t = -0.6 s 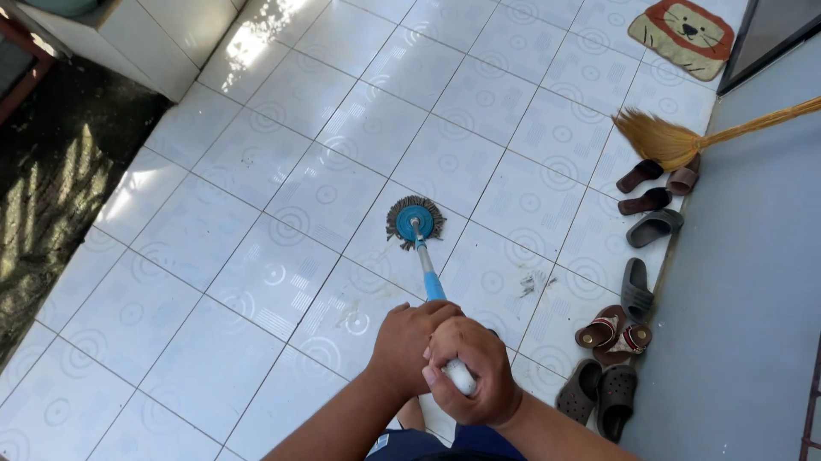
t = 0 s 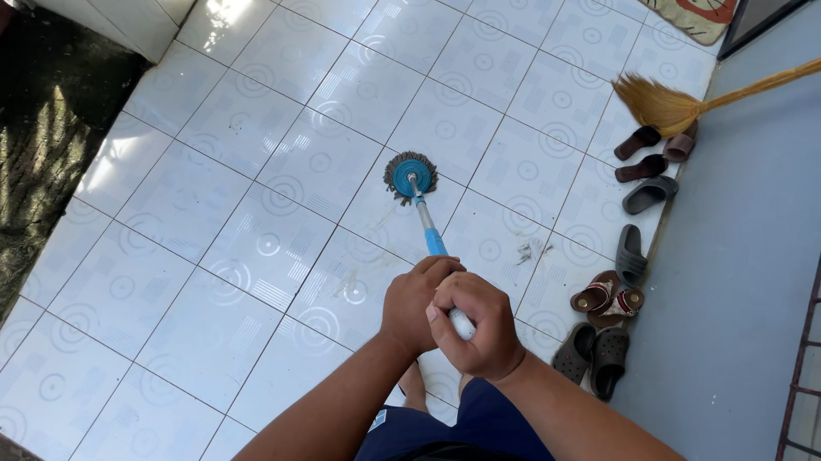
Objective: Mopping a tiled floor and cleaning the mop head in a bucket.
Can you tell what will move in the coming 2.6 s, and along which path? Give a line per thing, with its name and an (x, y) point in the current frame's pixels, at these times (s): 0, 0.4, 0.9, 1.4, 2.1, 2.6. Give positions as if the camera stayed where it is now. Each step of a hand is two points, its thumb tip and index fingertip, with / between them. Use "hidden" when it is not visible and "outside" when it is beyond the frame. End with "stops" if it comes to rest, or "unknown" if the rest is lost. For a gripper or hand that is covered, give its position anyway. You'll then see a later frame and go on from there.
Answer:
blue spin mop: (426, 220) (434, 256) (483, 323) (517, 402) (523, 420) (541, 351)
left hand: (460, 316)/(461, 286) (460, 339)/(466, 314) (488, 393)/(500, 374) outside/(523, 436) outside/(533, 455) (518, 420)/(491, 358)
right hand: (435, 314)/(442, 318) (439, 364)/(451, 368) (476, 444)/(490, 448) outside outside (548, 430)/(546, 429)

